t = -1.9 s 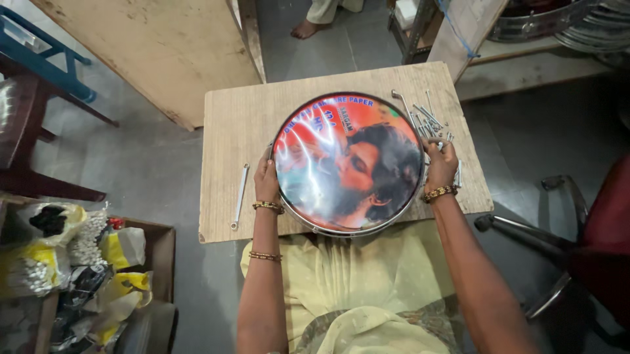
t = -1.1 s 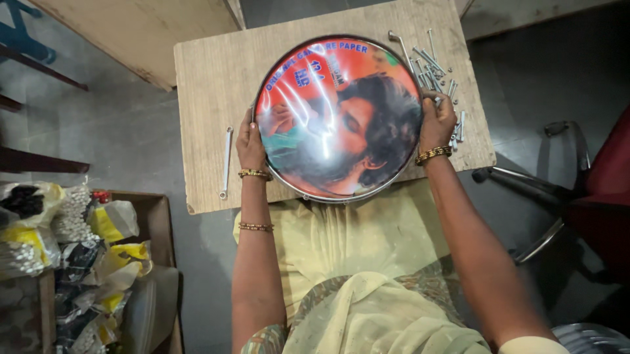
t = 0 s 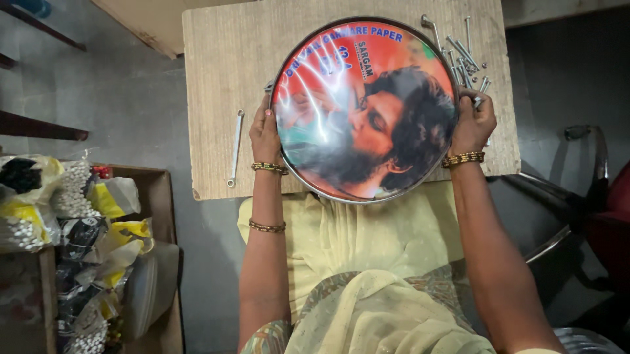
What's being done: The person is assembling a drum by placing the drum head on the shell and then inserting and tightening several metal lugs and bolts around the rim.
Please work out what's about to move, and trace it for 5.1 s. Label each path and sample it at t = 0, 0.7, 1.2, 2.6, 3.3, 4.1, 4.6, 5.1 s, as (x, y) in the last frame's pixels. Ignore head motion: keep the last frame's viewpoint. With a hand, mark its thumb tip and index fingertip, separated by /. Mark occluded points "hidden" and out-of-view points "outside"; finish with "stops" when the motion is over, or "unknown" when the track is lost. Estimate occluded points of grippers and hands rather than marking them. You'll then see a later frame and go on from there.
drum with printed red head and metal rim: (364, 109) (361, 110) (357, 108) (366, 121) (372, 121) (381, 123) stops
long silver bolt: hidden hidden (475, 160) (419, 184) (407, 185) (422, 196) (421, 196) hidden
left hand: (271, 109)/(270, 94) (269, 111)/(268, 95) (265, 111)/(264, 96) (391, 205)/(400, 191) (411, 203)/(416, 187) (419, 197)/(419, 187) (421, 198)/(417, 188) (423, 193)/(418, 185)
right hand: (463, 99)/(465, 93) (457, 97)/(457, 91) (483, 142)/(477, 136) (424, 186)/(424, 179) (411, 191)/(410, 185) (472, 167)/(473, 162) (455, 163)/(461, 160) (409, 188)/(404, 184)

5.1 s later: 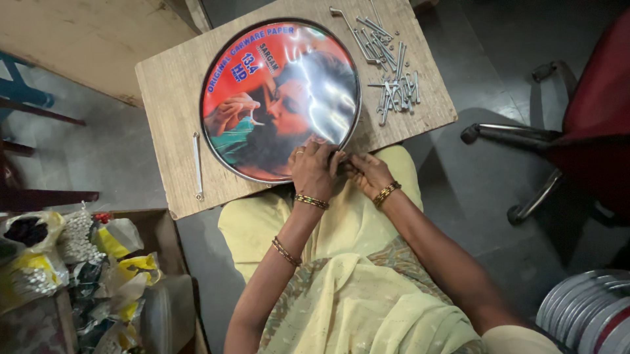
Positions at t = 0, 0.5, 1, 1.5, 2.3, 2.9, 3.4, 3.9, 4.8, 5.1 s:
drum with printed red head and metal rim: (281, 100) (282, 103) (282, 102) (275, 101) stops
left hand: (341, 153)/(335, 147) (342, 154)/(337, 150) (342, 154)/(337, 149) (336, 153)/(331, 149) (333, 154)/(330, 151) (331, 153)/(329, 151) (327, 153)/(323, 149) stops
right hand: (355, 157)/(351, 155) (351, 155)/(347, 156) (352, 157)/(346, 161) (346, 153)/(343, 159) (345, 152)/(341, 157) (344, 151)/(345, 159) (338, 144)/(331, 146) (337, 144)/(330, 144) (337, 145)/(333, 150) (340, 146)/(336, 153)

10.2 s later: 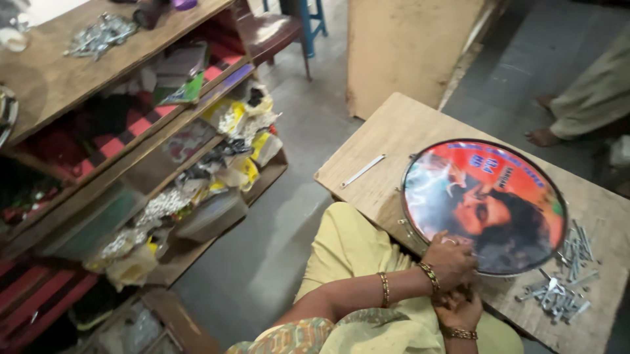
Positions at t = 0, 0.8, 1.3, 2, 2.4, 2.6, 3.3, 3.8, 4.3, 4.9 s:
drum with printed red head and metal rim: (484, 207) (486, 211) (485, 208) (480, 207) (481, 207) (483, 205) (490, 196) (497, 203) stops
left hand: (471, 275)/(471, 265) (474, 275)/(473, 272) (471, 271)/(474, 266) (469, 271)/(474, 267) (470, 271)/(473, 268) (473, 271)/(477, 267) (484, 272)/(490, 262) (486, 276)/(496, 255) stops
right hand: (473, 279)/(465, 284) (470, 280)/(466, 284) (472, 279)/(468, 284) (469, 276)/(461, 264) (467, 277)/(459, 265) (468, 270)/(459, 258) (467, 288)/(466, 291) (466, 292)/(460, 294) (467, 292)/(460, 288) (466, 290)/(461, 294)

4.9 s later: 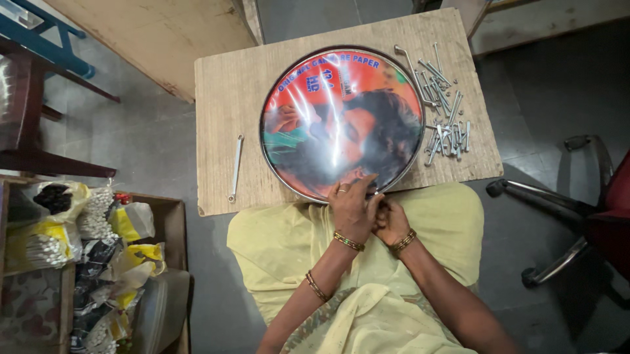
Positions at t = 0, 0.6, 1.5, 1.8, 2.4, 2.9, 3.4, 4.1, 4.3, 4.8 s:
drum with printed red head and metal rim: (343, 125) (341, 126) (342, 126) (338, 125) (339, 123) (340, 123) (339, 104) (339, 93) stops
long silver bolt: (377, 194) (378, 193) (376, 195) (371, 197) (349, 204) (351, 209) (365, 177) (368, 167) (369, 165) (369, 161)
left hand: (381, 195)/(374, 174) (380, 195)/(372, 175) (380, 195)/(373, 175) (375, 196)/(369, 175) (364, 199)/(362, 179) (364, 201)/(364, 180) (365, 174)/(363, 156) (366, 165)/(363, 145) (365, 163)/(363, 144) (364, 162)/(351, 131)
right hand: (383, 193)/(381, 202) (384, 197)/(381, 204) (383, 197)/(378, 200) (376, 194)/(370, 197) (370, 200)/(366, 203) (371, 201)/(364, 202) (366, 173)/(363, 180) (370, 168)/(361, 167) stops

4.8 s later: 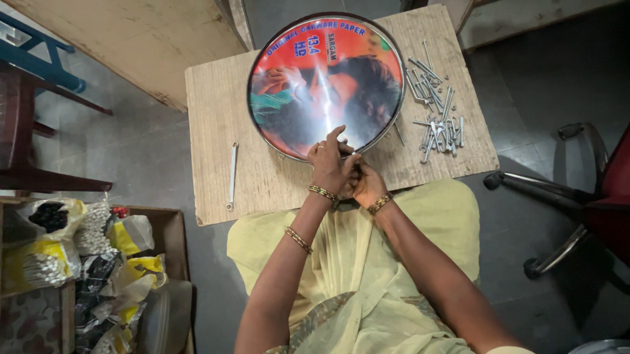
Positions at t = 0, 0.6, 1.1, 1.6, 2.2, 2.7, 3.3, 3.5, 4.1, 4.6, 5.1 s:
long silver bolt: (354, 153) (354, 153) hidden hidden (292, 34) stops
long silver bolt: hidden hidden hidden hidden hidden hidden hidden hidden (435, 129) (413, 148) (382, 161)
left hand: (358, 158)/(342, 127) (358, 157)/(345, 129) (332, 157)/(327, 134) (275, 141)/(266, 121) (403, 144)/(393, 107) (374, 147)/(381, 121) (360, 157)/(369, 130) (359, 156)/(369, 130) (364, 157)/(372, 131) (359, 162)/(362, 133) (320, 163)/(335, 145)
right hand: (363, 160)/(356, 164) (362, 159)/(355, 158) (378, 158)/(371, 160) (397, 150)/(391, 150) (392, 152)/(382, 147) (452, 132)/(450, 127) (424, 152)/(427, 156) (429, 149)/(429, 152) (436, 135)/(441, 134) (409, 155)/(410, 152) (382, 163)/(385, 160)

